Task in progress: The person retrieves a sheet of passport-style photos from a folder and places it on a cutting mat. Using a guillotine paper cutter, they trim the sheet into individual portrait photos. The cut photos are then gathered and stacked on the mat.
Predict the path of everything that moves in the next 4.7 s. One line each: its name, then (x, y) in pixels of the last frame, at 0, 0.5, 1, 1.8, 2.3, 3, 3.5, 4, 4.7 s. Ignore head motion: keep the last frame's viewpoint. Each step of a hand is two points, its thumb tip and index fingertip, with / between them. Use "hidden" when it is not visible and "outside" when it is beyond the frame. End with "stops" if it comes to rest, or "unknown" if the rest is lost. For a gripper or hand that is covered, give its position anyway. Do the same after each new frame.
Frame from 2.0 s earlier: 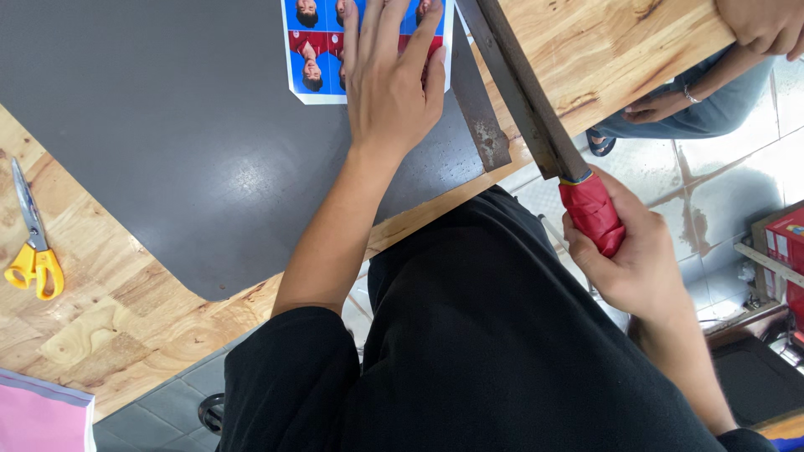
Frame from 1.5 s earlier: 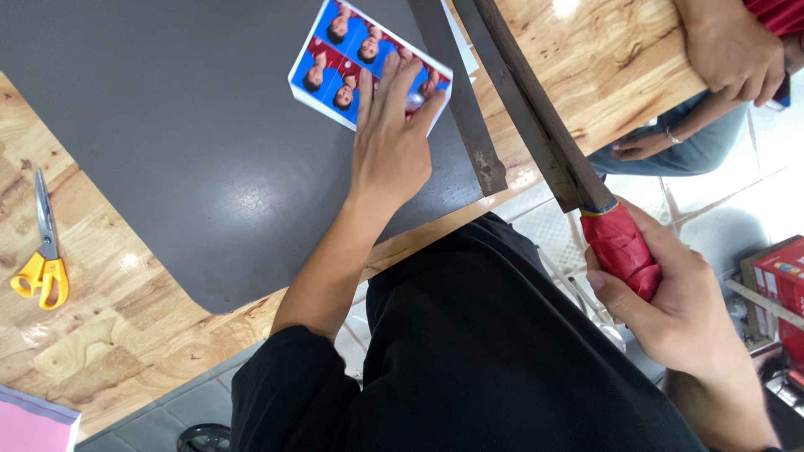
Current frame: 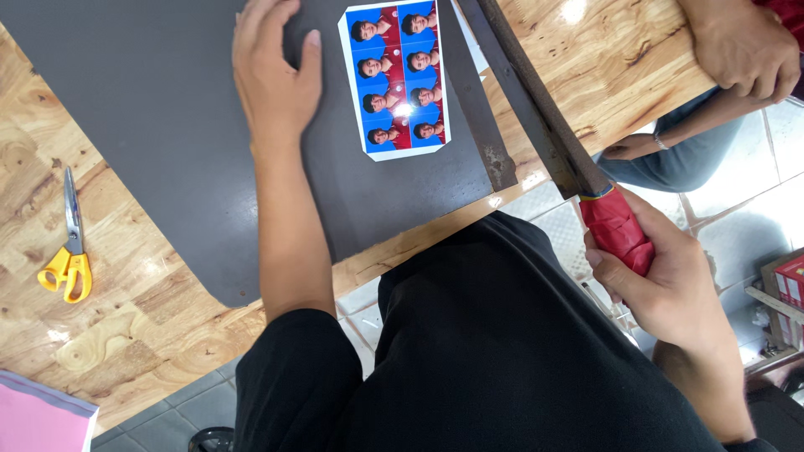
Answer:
left hand: (321, 39)/(302, 7) (320, 40)/(303, 20) (321, 39)/(302, 17) (318, 39)/(300, 17) (319, 41)/(301, 18) (371, 80)/(335, 27) (367, 77)/(327, 20) (425, 117)/(411, 69) (444, 83)/(438, 42)
right hand: (591, 260)/(602, 190) (589, 255)/(595, 188) (586, 251)/(590, 186) (582, 250)/(590, 184) (578, 252)/(586, 184) (576, 256)/(585, 185) (576, 256)/(586, 188) (579, 262)/(590, 190) (581, 267)/(587, 198)

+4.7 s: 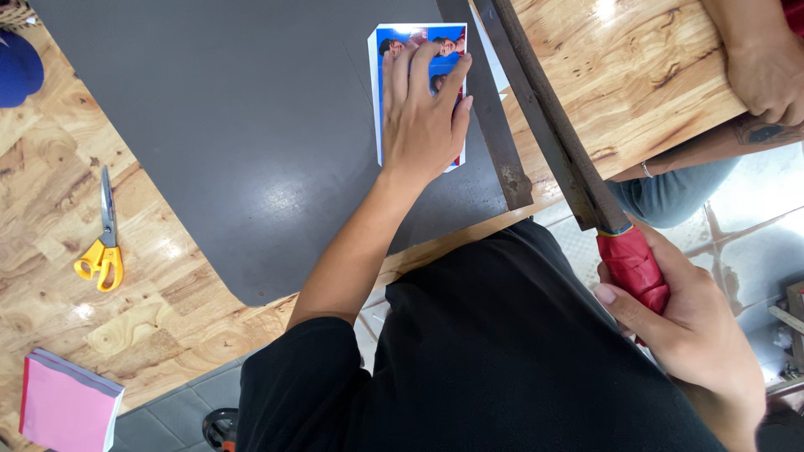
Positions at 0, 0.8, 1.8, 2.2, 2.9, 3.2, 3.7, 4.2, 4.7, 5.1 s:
sheet of blue passport photos: (420, 95) (427, 97) (427, 98) (426, 98) (426, 98) (427, 98) (426, 100) (428, 102) (440, 101) (463, 94)
guillotine cutter blade arm with red handle: (570, 158) (569, 155) (564, 153) (562, 153) (560, 154) (559, 156) (548, 151) (598, 172) (592, 173) (591, 175)
left hand: (468, 99)/(464, 58) (476, 98)/(476, 58) (477, 98)/(475, 62) (476, 98)/(474, 62) (476, 98)/(474, 61) (477, 99)/(475, 62) (479, 103)/(474, 60) (379, 86)/(375, 54) (418, 126)/(429, 77) (473, 117)/(458, 63)
right hand: (599, 294)/(610, 223) (593, 277)/(599, 217) (588, 273)/(599, 210) (586, 274)/(597, 213) (584, 275)/(596, 216) (583, 272)/(595, 213) (569, 260)/(580, 206) (624, 304)/(637, 222) (621, 308)/(633, 226) (618, 310)/(632, 229)

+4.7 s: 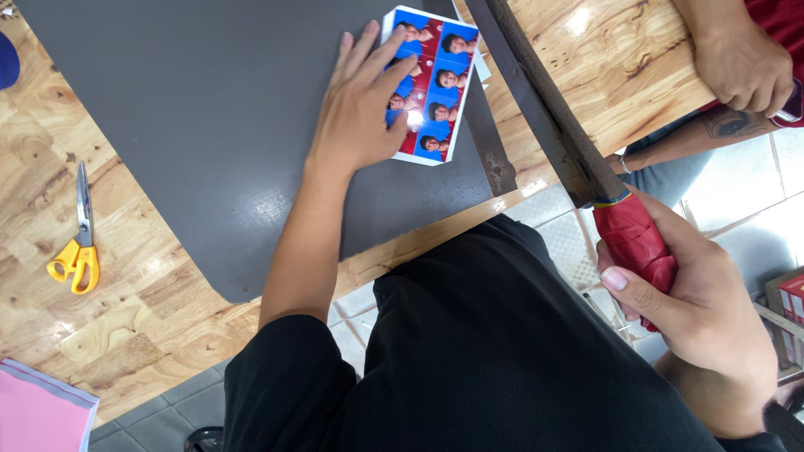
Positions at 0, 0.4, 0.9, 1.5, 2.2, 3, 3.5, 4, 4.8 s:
sheet of blue passport photos: (423, 85) (445, 79) (456, 79) (465, 81) (470, 81) (471, 81) (471, 81) (469, 84) (465, 89)
guillotine cutter blade arm with red handle: (572, 148) (571, 151) (576, 158) (589, 162) (592, 166) (590, 167) (589, 166) (573, 163) (558, 166)
left hand: (403, 111)/(411, 62) (456, 102)/(439, 48) (468, 111)/(451, 35) (476, 128)/(455, 36) (481, 130)/(456, 37) (481, 129)/(454, 39) (482, 129)/(455, 38) (482, 129)/(454, 45) (481, 134)/(447, 54)
right hand: (605, 279)/(613, 199) (602, 281)/(612, 201) (604, 281)/(615, 204) (612, 275)/(616, 206) (611, 274)/(613, 205) (610, 276)/(614, 205) (607, 276)/(613, 207) (586, 260)/(594, 203) (575, 265)/(586, 208)

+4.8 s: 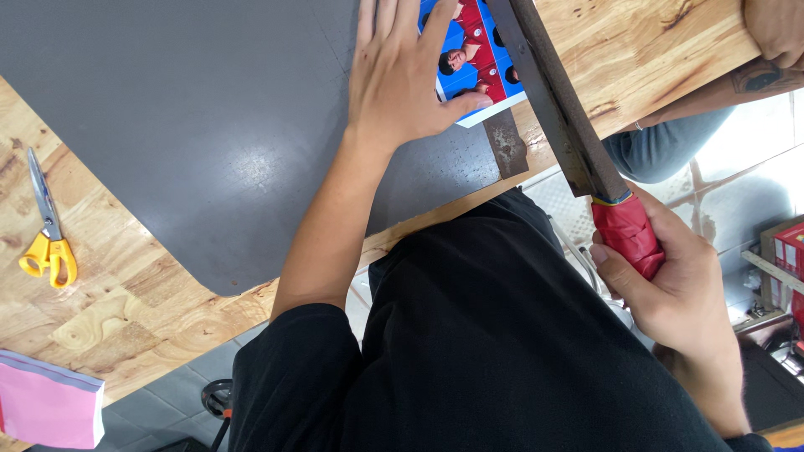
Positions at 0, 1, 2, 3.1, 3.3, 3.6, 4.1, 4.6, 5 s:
guillotine cutter blade arm with red handle: (580, 141) (582, 140) (582, 143) (580, 148) (576, 148) (574, 149) (573, 150) (562, 148) (555, 147)
right hand: (594, 255)/(610, 191) (595, 254)/(612, 187) (592, 255)/(609, 188) (590, 254)/(609, 188) (589, 255)/(606, 190) (589, 258)/(606, 190) (588, 258)/(606, 190) (576, 252)/(592, 188) (570, 247)/(585, 185)

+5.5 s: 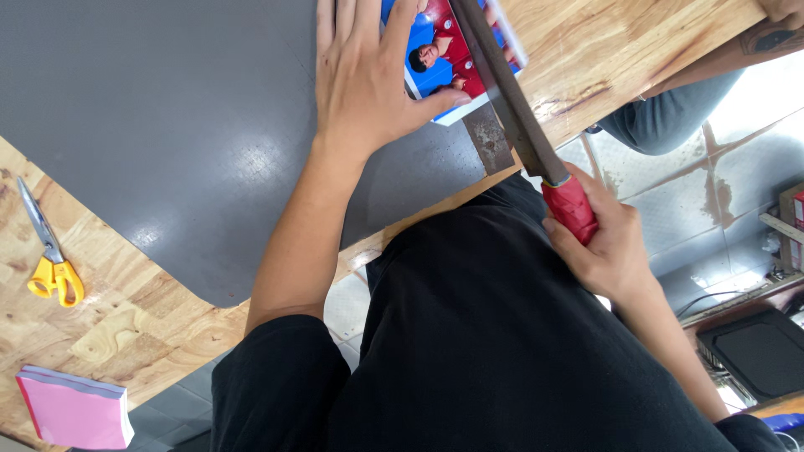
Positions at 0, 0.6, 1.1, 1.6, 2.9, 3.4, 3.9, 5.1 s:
sheet of blue passport photos: (445, 44) (408, 61) (383, 79) (313, 50) (365, 40) stops
guillotine cutter blade arm with red handle: (528, 123) (591, 149) (588, 145) (584, 139) (575, 140) (575, 145) stops
left hand: (458, 97)/outside (437, 123)/outside (430, 129)/(407, 49) (395, 92)/(378, 35) (442, 29)/outside stops
right hand: (547, 222)/(558, 163) (614, 292)/(635, 203) (608, 291)/(633, 203) (606, 286)/(627, 197) (600, 278)/(625, 194) (599, 282)/(623, 197) stops

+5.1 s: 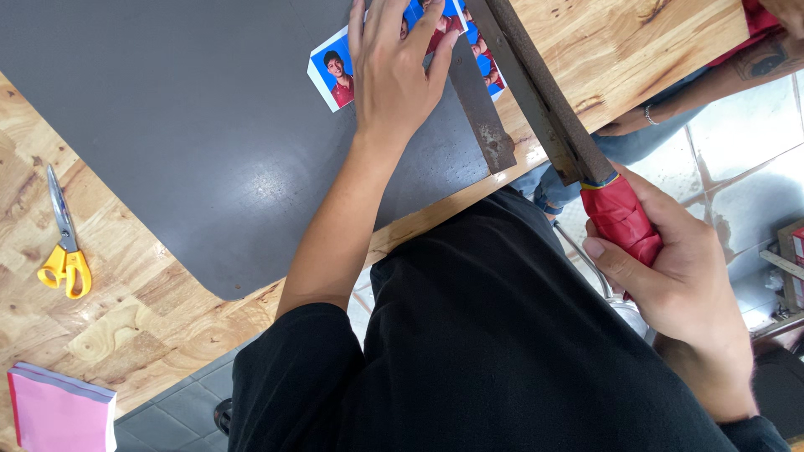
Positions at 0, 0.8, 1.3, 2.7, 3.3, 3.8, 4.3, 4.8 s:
sheet of blue passport photos: (388, 44) (389, 45) (390, 48) (424, 41) (439, 36) stops
guillotine cutter blade arm with red handle: (567, 132) (564, 132) (552, 131) (566, 119) (568, 120) (559, 119) stops
left hand: (454, 34)/outside (454, 35)/(443, 0) (454, 36)/outside (444, 64)/(429, 12) (457, 58)/outside (448, 52)/outside stops
right hand: (589, 249)/(604, 175) (587, 247)/(603, 174) (573, 237)/(585, 168) (595, 251)/(614, 173) (596, 251)/(613, 172) (584, 239)/(600, 162) (580, 235)/(594, 162) (578, 238)/(593, 163)

